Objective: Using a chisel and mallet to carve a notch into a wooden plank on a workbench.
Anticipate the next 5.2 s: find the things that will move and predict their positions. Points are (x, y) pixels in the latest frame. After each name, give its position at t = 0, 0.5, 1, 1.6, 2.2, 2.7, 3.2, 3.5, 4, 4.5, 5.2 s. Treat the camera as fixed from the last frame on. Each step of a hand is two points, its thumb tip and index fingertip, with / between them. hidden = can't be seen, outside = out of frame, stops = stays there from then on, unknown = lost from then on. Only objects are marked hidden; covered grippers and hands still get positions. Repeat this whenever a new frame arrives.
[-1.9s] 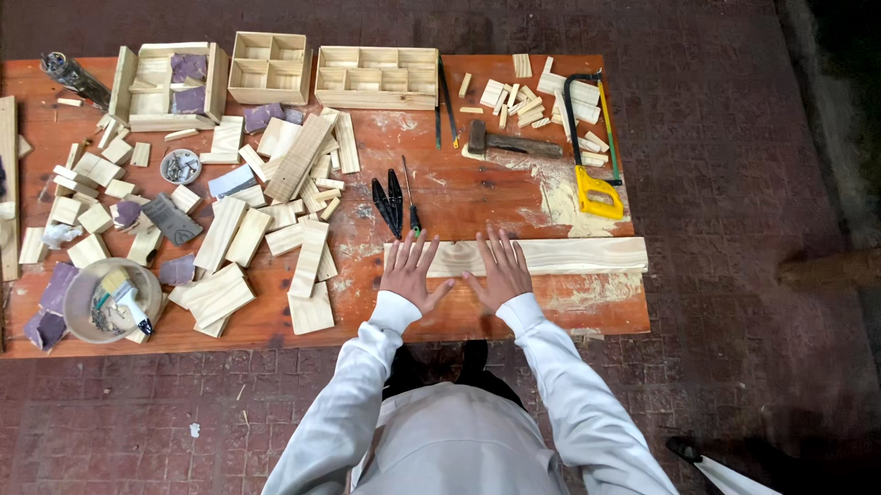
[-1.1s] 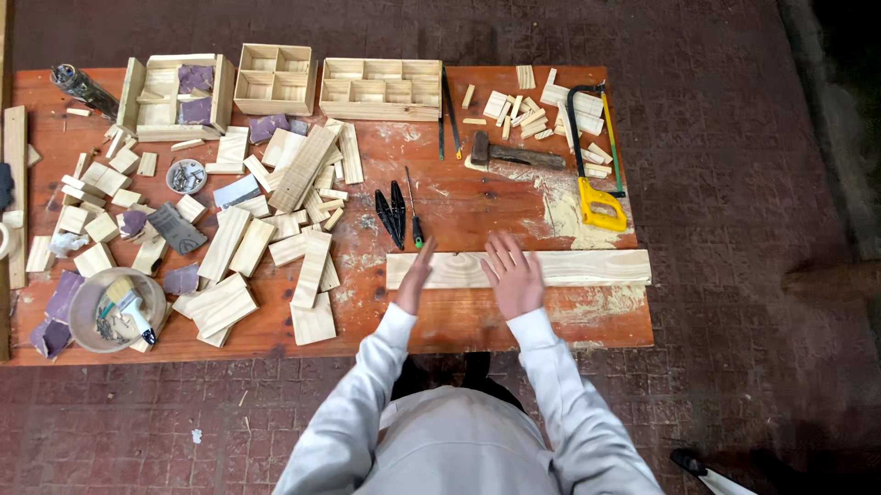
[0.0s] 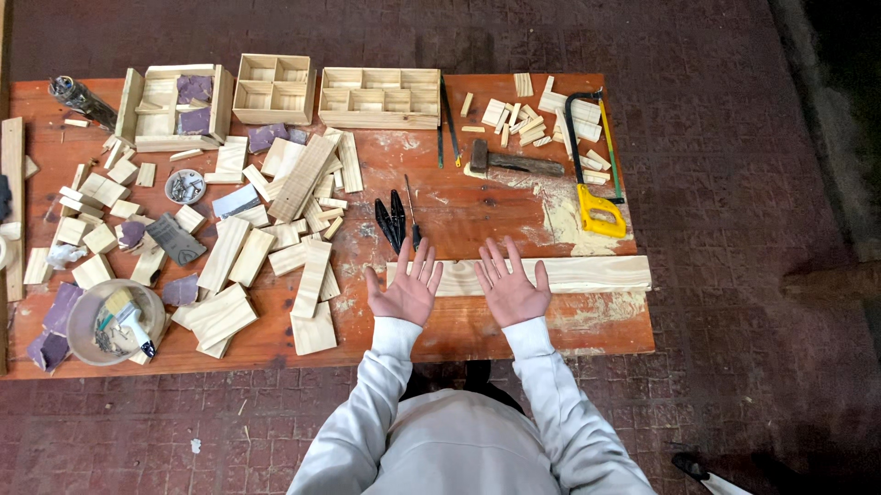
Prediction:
left hand: (366, 267)/(408, 239) (446, 291)/(437, 243) (465, 288)/(453, 242) (561, 297)/(547, 250) (520, 294)/(503, 248) (429, 299)/(407, 252) (390, 296)/(369, 248) (349, 290)/(328, 241) (277, 289)/(267, 241) (282, 294)/(276, 246) (367, 294)/(353, 249)
right hand: (541, 261)/(509, 237) (460, 282)/(477, 233) (490, 286)/(506, 239) (590, 294)/(603, 248) (537, 296)/(549, 249) (446, 295)/(462, 246) (401, 291)/(419, 244) (359, 288)/(376, 241) (295, 286)/(322, 239) (295, 289)/(322, 246) (402, 292)/(430, 254)

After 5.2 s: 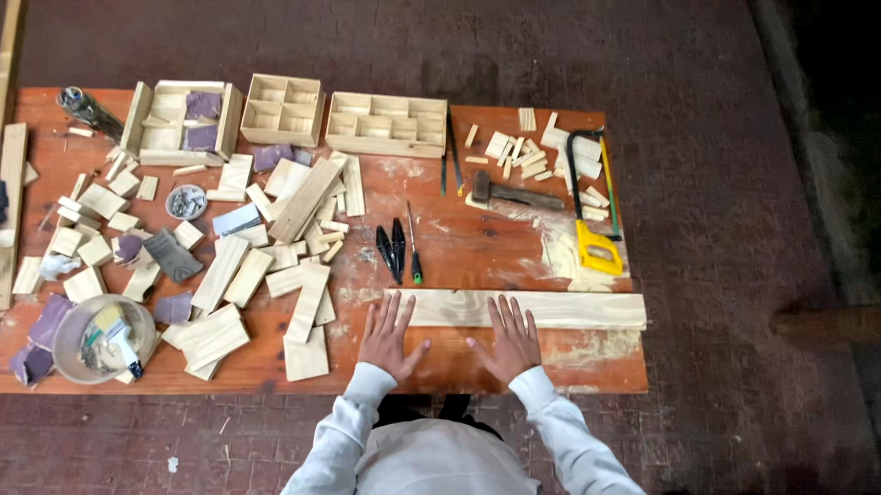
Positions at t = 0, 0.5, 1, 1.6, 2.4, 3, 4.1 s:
black metal bracket: (398, 249) (398, 249) (398, 249) (398, 249) (398, 249) (398, 249) (415, 281)
left hand: (431, 345)/(414, 298) (455, 360)/(445, 324) (460, 351)/(460, 351) (491, 321)/(489, 320) (485, 309)/(486, 313) (406, 281)/(395, 281) (416, 291)/(406, 275)
right hand: (467, 342)/(491, 300) (494, 342)/(504, 311) (501, 348)/(500, 348) (509, 299)/(509, 291) (494, 282)/(496, 281) (486, 287)/(492, 278) (418, 259)/(418, 255)

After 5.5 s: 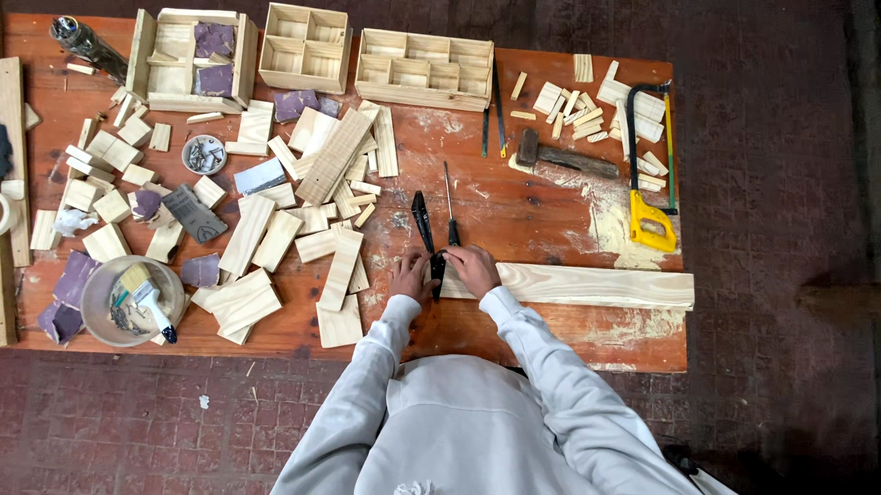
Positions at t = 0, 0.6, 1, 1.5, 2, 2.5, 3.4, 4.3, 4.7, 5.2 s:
wooden-handled hammer: (562, 157) (562, 157) (562, 157) (562, 157) (562, 157) (562, 157) (564, 165) (510, 295) (484, 303) (481, 298)
left hand: (439, 280)/(429, 255) (439, 280)/(429, 255) (439, 280)/(429, 256) (440, 279)/(431, 254) (434, 284)/(426, 283) (518, 248)/(516, 244) (542, 188)/(538, 188) (436, 270)/(433, 266) stops
right hand: (445, 254)/(442, 250) (446, 255)/(442, 251) (445, 256)/(442, 251) (447, 255)/(445, 241) (512, 252)/(517, 245) (516, 252)/(512, 252) (569, 174)/(572, 159) (500, 306)/(510, 309) (472, 316)/(486, 317) (471, 309)/(482, 314)

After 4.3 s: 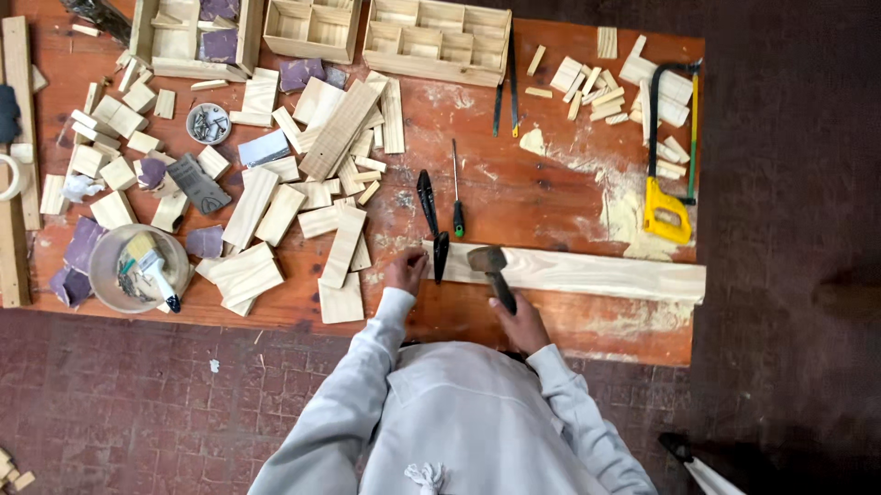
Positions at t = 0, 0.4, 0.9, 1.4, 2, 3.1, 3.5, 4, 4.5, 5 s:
wooden-handled hammer: (501, 286) (472, 294) (470, 288) (457, 285) (453, 287) (452, 288) (465, 293) (457, 306) (457, 307) (466, 304)
right hand: (490, 297)/(501, 300) (460, 306)/(476, 307) (460, 299)/(471, 304) (449, 298)/(464, 296) (446, 299)/(460, 299) (444, 301)/(460, 296) (456, 307)/(476, 301) (456, 319)/(470, 309) (459, 321)/(471, 309) (470, 321)/(480, 307)

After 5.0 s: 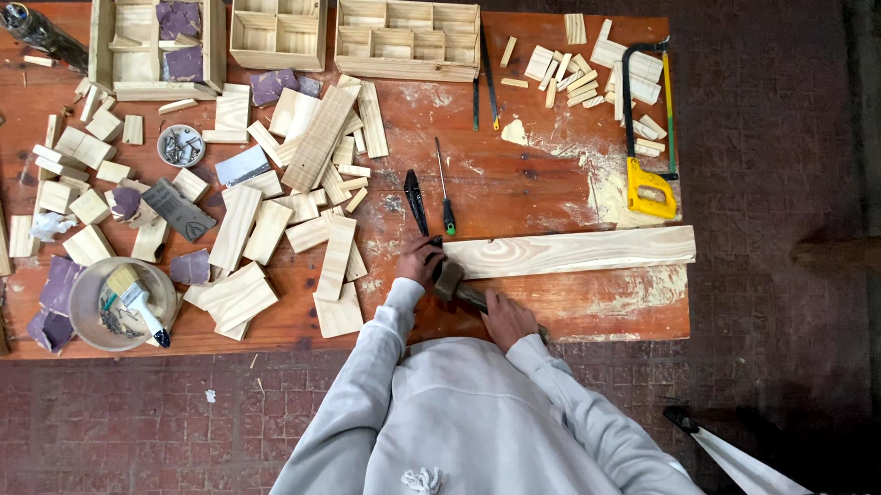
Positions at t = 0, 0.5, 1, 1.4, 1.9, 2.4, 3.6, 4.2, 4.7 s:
wooden-handled hammer: (476, 297) (503, 278) (498, 269) (497, 259) (495, 247) stops
left hand: (443, 253)/(441, 250) (433, 252)/(432, 250) (420, 265)/(416, 260) (431, 267)/(430, 263) (439, 272)/(439, 268) (439, 255)/(438, 250) stops
right hand: (481, 313)/(490, 299) (503, 292)/(515, 282) (499, 286)/(511, 270) (454, 247)/(462, 227) (433, 244)/(441, 241) (439, 244)/(444, 243) (434, 246)/(435, 241) (436, 244)/(433, 237) (442, 249)/(445, 246)

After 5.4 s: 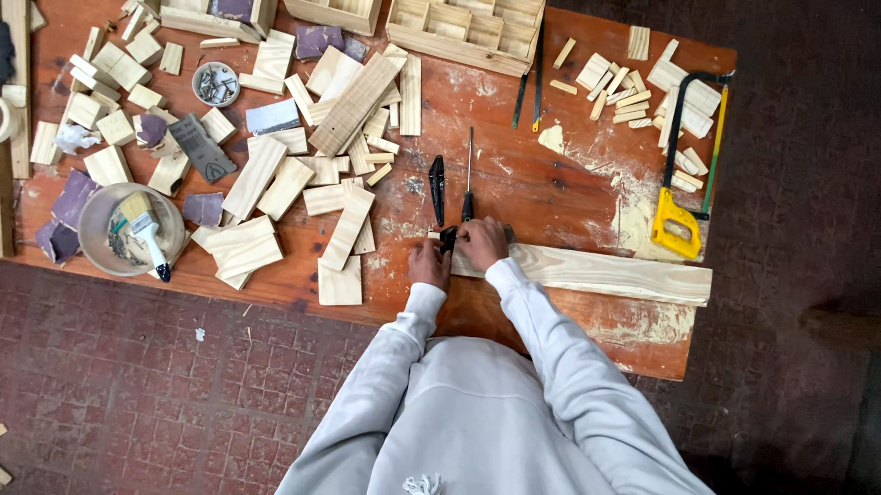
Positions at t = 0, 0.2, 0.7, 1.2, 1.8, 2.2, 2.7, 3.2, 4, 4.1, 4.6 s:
wooden-handled hammer: (508, 249) (508, 249) (508, 249) (508, 249) (505, 260) (503, 266) (482, 263) stops
right hand: (458, 239)/(461, 237) (458, 239)/(460, 238) (458, 238)/(458, 235) (455, 238)/(457, 236) (457, 238)/(460, 237) (491, 274)/(524, 263) (481, 260)/(479, 280) stops

